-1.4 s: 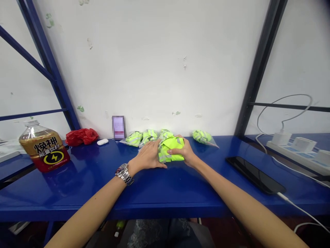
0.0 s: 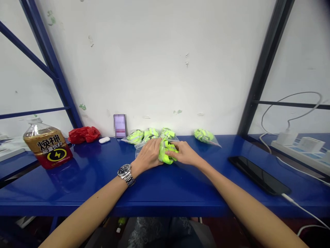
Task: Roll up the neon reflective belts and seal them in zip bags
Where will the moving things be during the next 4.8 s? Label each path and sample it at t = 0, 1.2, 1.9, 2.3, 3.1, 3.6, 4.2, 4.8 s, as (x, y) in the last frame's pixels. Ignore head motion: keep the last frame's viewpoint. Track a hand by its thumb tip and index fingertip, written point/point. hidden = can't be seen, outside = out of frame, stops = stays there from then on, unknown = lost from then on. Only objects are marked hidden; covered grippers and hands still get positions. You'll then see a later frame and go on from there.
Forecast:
neon reflective belt: (167, 151) (167, 149) (169, 158) (171, 157) (172, 162) (175, 162) (177, 166) (166, 151)
clear zip bag: (152, 149) (155, 147) (160, 152) (162, 152) (164, 156) (167, 156) (170, 157) (162, 149)
left hand: (165, 158)/(164, 140) (163, 158)/(162, 136) (166, 158)/(170, 142) (170, 160)/(170, 141) (173, 167)/(171, 143) (177, 169)/(172, 140) (177, 168)/(179, 146) (167, 160)/(165, 136)
right hand: (167, 154)/(172, 153) (171, 158)/(166, 151) (171, 161)/(172, 163) (168, 161)/(170, 160) (167, 150)/(168, 154) (168, 147)/(174, 153) (171, 150)/(174, 153) (165, 150)/(165, 146)

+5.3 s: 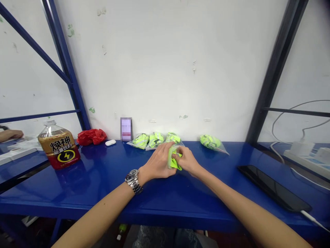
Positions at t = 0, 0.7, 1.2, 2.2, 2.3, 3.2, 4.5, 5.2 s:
neon reflective belt: (175, 158) (175, 150) (174, 152) (174, 156) (174, 157) (173, 152) (171, 159) (173, 152)
left hand: (175, 167)/(176, 143) (169, 154)/(167, 155) (170, 154)/(169, 158) (170, 162)/(172, 162) (171, 163)/(174, 165) (170, 161)/(175, 158) (158, 137)/(163, 142) (160, 134)/(158, 134)
right hand: (172, 155)/(177, 156) (172, 151)/(178, 141) (173, 148)/(179, 148) (171, 152)/(176, 150) unknown

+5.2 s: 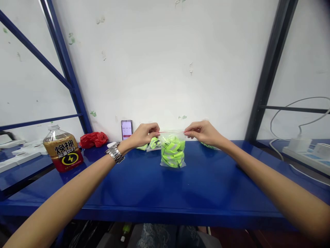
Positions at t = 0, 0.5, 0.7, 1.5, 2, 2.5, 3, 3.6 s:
neon reflective belt: (173, 152) (173, 157) (172, 156) (173, 158) stops
clear zip bag: (173, 149) (173, 154) (172, 153) (173, 156) stops
left hand: (160, 135)/(158, 135) (157, 139)/(160, 132) (157, 141)/(160, 135) (161, 142)/(161, 144) (168, 142)/(167, 144) (169, 143)/(167, 146) (170, 143)/(168, 147) (158, 144)/(160, 145)
right hand: (185, 134)/(184, 136) (187, 137)/(185, 131) (188, 137)/(184, 133) (185, 141)/(186, 144) (181, 141)/(182, 143) (180, 142)/(180, 145) (176, 142)/(177, 146) (186, 140)/(184, 143)

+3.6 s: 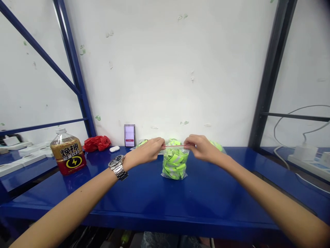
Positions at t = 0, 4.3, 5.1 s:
neon reflective belt: (175, 164) (191, 146) (191, 146)
clear zip bag: (175, 162) (193, 146) (193, 146)
neon reflective belt: (217, 146) (217, 146) (159, 154)
clear zip bag: (218, 147) (218, 147) (163, 155)
left hand: (160, 149)/(163, 150) (183, 163)/(187, 159) (174, 166)/(175, 169)
right hand: (188, 146)/(186, 149) (179, 156)/(184, 159) (176, 162)/(177, 166)

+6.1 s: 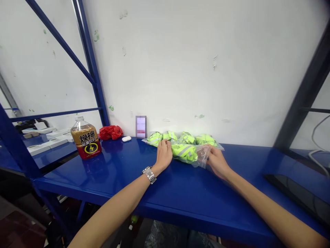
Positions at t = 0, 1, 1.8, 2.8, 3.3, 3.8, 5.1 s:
neon reflective belt: (185, 152) (182, 144) (187, 157) (200, 152) (200, 151) (202, 151) (205, 154)
clear zip bag: (191, 154) (178, 146) (188, 157) (179, 132) stops
left hand: (171, 143)/(173, 144) (165, 142)/(165, 148) (171, 144)/(172, 148) unknown
right hand: (201, 148)/(202, 149) (210, 146)/(208, 151) (196, 156)/(200, 160) (213, 153)/(221, 160) (213, 154)/(223, 160) (219, 144)/(217, 154) (225, 149)/(223, 138)

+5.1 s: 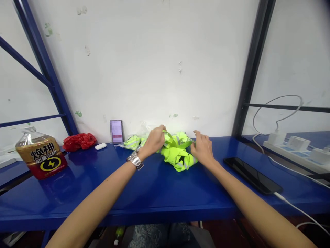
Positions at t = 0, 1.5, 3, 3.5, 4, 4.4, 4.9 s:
neon reflective belt: (178, 152) (165, 172) (177, 136) (170, 151) (168, 153) (166, 156) (165, 157)
left hand: (160, 134)/(166, 133) (174, 174)/(179, 166) (164, 143)/(171, 143) (171, 175)/(164, 170) (161, 158)/(160, 151) (164, 162)/(163, 154) (165, 166)/(164, 155)
right hand: (193, 144)/(191, 135) (183, 170)/(181, 171) unknown

